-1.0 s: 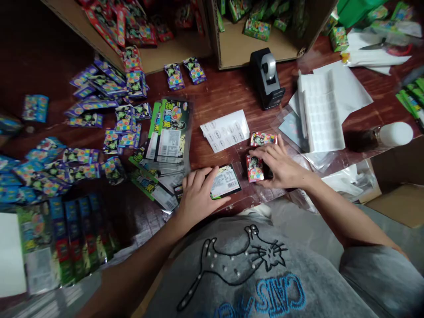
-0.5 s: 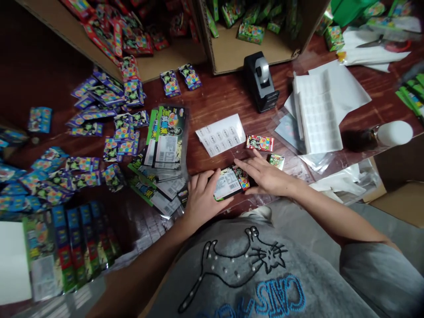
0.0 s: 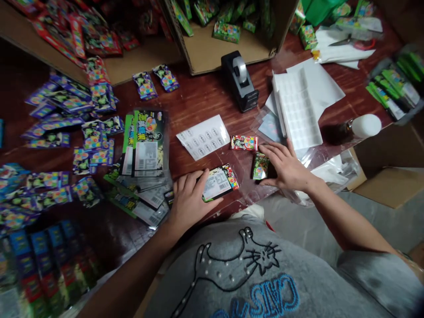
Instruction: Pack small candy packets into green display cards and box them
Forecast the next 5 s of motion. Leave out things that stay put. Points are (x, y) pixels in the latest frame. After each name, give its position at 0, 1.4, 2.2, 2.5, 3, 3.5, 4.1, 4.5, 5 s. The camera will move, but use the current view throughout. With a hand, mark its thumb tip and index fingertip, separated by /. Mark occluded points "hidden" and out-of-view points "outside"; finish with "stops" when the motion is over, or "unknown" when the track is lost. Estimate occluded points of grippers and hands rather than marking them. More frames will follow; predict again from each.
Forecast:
green display card pouch: (207, 188) (187, 181) (148, 202) (129, 207) (134, 192) (164, 178) (161, 179) (166, 196) (158, 210)
green candy packet: (261, 166) (207, 147) hidden hidden hidden hidden hidden hidden hidden
white sticker sheet: (204, 137) (204, 137) (204, 137) (204, 137) (204, 137) (208, 146) (198, 136) (207, 134) (207, 134)
left hand: (220, 196)/(211, 170) (204, 172)/(189, 150) (167, 177)/(170, 170) (166, 179)/(170, 178) (170, 181)/(170, 179) (184, 169)/(182, 169) (174, 156)/(176, 145) (176, 170)/(177, 172) (167, 189)/(168, 183)
right hand: (256, 185)/(255, 147) (222, 159)/(216, 138) (191, 177)/(192, 174) (181, 180)/(183, 179) (182, 174)/(186, 177) (184, 136)/(187, 137) (179, 140)/(172, 130) (184, 168)/(173, 133) (182, 176)/(178, 134)

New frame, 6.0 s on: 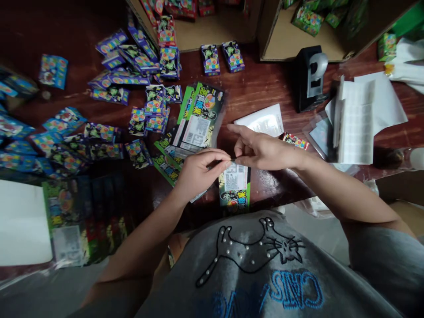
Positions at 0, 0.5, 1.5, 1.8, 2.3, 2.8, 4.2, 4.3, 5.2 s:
green display card pouch: (235, 185) (235, 192) (257, 191) (249, 196) (248, 204) (250, 212) (200, 249) (203, 248) (26, 254)
left hand: (229, 162)/(230, 163) (234, 170)/(231, 166) (246, 197)/(241, 161) (232, 174)/(232, 171) (238, 179)/(234, 177) (240, 187)/(239, 185) (205, 195)/(204, 191) (206, 198)/(206, 192) unknown
right hand: (237, 160)/(221, 127) (241, 163)/(228, 139) (256, 177)/(285, 152) (255, 178)/(273, 147) (254, 180)/(277, 141) (260, 184)/(270, 142) (215, 219)/(217, 219) (214, 214)/(219, 209) (14, 180)/(37, 175)

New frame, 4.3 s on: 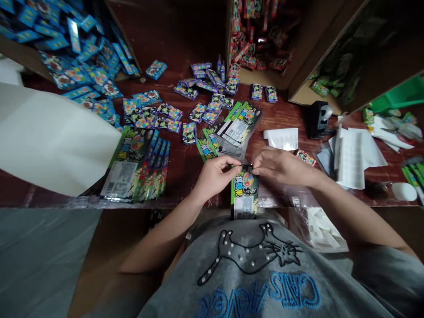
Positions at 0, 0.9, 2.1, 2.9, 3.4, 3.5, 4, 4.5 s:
green display card pouch: (245, 192) (143, 153) hidden hidden hidden hidden hidden hidden
stack of filled candy packs: (136, 165) (136, 165) (153, 175) (142, 181) (136, 176) (144, 178) (148, 180) (141, 185)
right hand: (254, 175)/(256, 173) (156, 110)/(157, 114) (154, 132)/(161, 137) (143, 141)/(140, 144) (160, 143)/(145, 135) (155, 168)/(138, 141) (171, 183)/(163, 179) (169, 185)/(114, 176)

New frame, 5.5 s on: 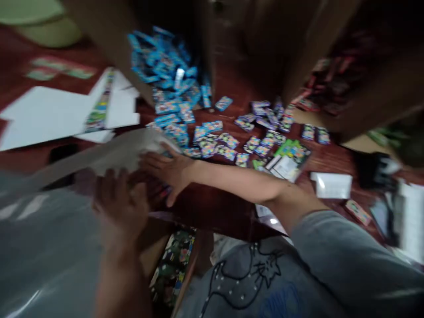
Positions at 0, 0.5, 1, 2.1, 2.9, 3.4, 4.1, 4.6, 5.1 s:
green display card pouch: hidden (268, 187) (296, 200) (291, 195) (284, 197) stops
purple candy packet: (323, 135) (323, 135) (323, 135) (323, 135) (323, 135) (327, 137) (351, 233) (345, 235) (345, 232)
blue candy packet: hidden (216, 127) (216, 127) (216, 127) hidden hidden (323, 221) (323, 224) (320, 221)
stack of filled candy packs: (154, 187) (157, 174) stops
right hand: (167, 205)/(141, 167) (278, 186)/(282, 174) (321, 216)/(322, 193) (300, 191)/(298, 191) (309, 165)/(309, 161) (323, 149)/(328, 124) (347, 247)/(368, 219) (344, 248)/(350, 227) (365, 228)/(369, 201)

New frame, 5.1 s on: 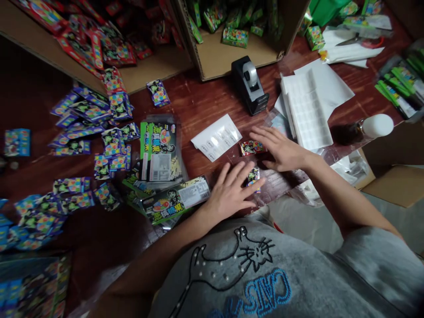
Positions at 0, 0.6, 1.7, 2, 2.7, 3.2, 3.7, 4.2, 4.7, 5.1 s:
green display card pouch: (178, 200) (178, 200) (178, 200) (178, 200) (178, 200) (180, 207) (197, 215) (203, 209) (207, 204) (211, 198)
red candy packet: (252, 148) (264, 156) (266, 172) (258, 162) (260, 172) (246, 178) (248, 179) (249, 180) (251, 181) (241, 179)
purple candy packet: (252, 177) (236, 180) hidden hidden hidden (233, 178) (233, 185) (234, 192) (238, 186) hidden
blue candy packet: (230, 185) (221, 186) (234, 187) (238, 188) (219, 176) (220, 188) (226, 190) hidden hidden hidden
green candy packet: (235, 37) (235, 37) (275, 98) (286, 169) (273, 170) (268, 167) (262, 164) (260, 168) (255, 170) (251, 172)
left hand: (250, 201)/(257, 177) (171, 101)/(162, 80) (260, 182)/(264, 161) (266, 177)/(257, 144) (258, 190)/(264, 152) (194, 214)/(190, 188) (210, 222)/(201, 198) (215, 215)/(207, 191) (217, 213)/(212, 186) (220, 209)/(212, 183)
right hand: (259, 165)/(247, 137) (262, 165)/(254, 147) (276, 124)/(277, 93) (285, 175)/(294, 152) (275, 188)/(278, 149) (242, 202)/(228, 166) (232, 204)/(215, 177) (238, 212)/(217, 181) (246, 195)/(225, 173) (247, 199)/(226, 164)

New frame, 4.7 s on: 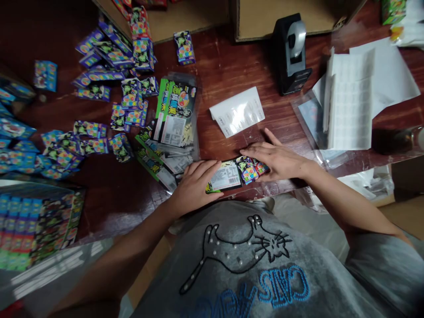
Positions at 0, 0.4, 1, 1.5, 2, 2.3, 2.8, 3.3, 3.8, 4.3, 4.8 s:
green display card pouch: (212, 179) (217, 174) (220, 172) (226, 170) (233, 169) (228, 172) (223, 171) (222, 171) (219, 161) stops
red candy packet: (262, 168) (253, 162) (247, 162) hidden hidden hidden hidden hidden hidden hidden hidden
green candy packet: (270, 157) (265, 158) (259, 159) (250, 161) hidden hidden hidden hidden hidden hidden hidden
white sticker sheet: (238, 111) (238, 111) (238, 111) (238, 111) (238, 111) (238, 111) (238, 111) (238, 111) (234, 114) (233, 104) (232, 106)
left hand: (220, 191)/(221, 163) (224, 187)/(221, 159) (227, 185)/(225, 157) (232, 183)/(228, 154) (230, 157)/(221, 132) (216, 153)/(213, 142) (212, 143)/(214, 143) (213, 146)/(213, 145) (223, 110)/(223, 95) (219, 89)/(217, 88) (214, 87)/(213, 95)
right hand: (254, 180)/(238, 151) (254, 184)/(242, 142) (252, 179)/(239, 146) (255, 178)/(242, 145) (248, 150)/(242, 135) (242, 150)/(245, 140) (229, 148)/(229, 146) (229, 139)/(230, 143) (238, 102)/(238, 97) (239, 79)/(247, 88) (252, 66)/(251, 87)

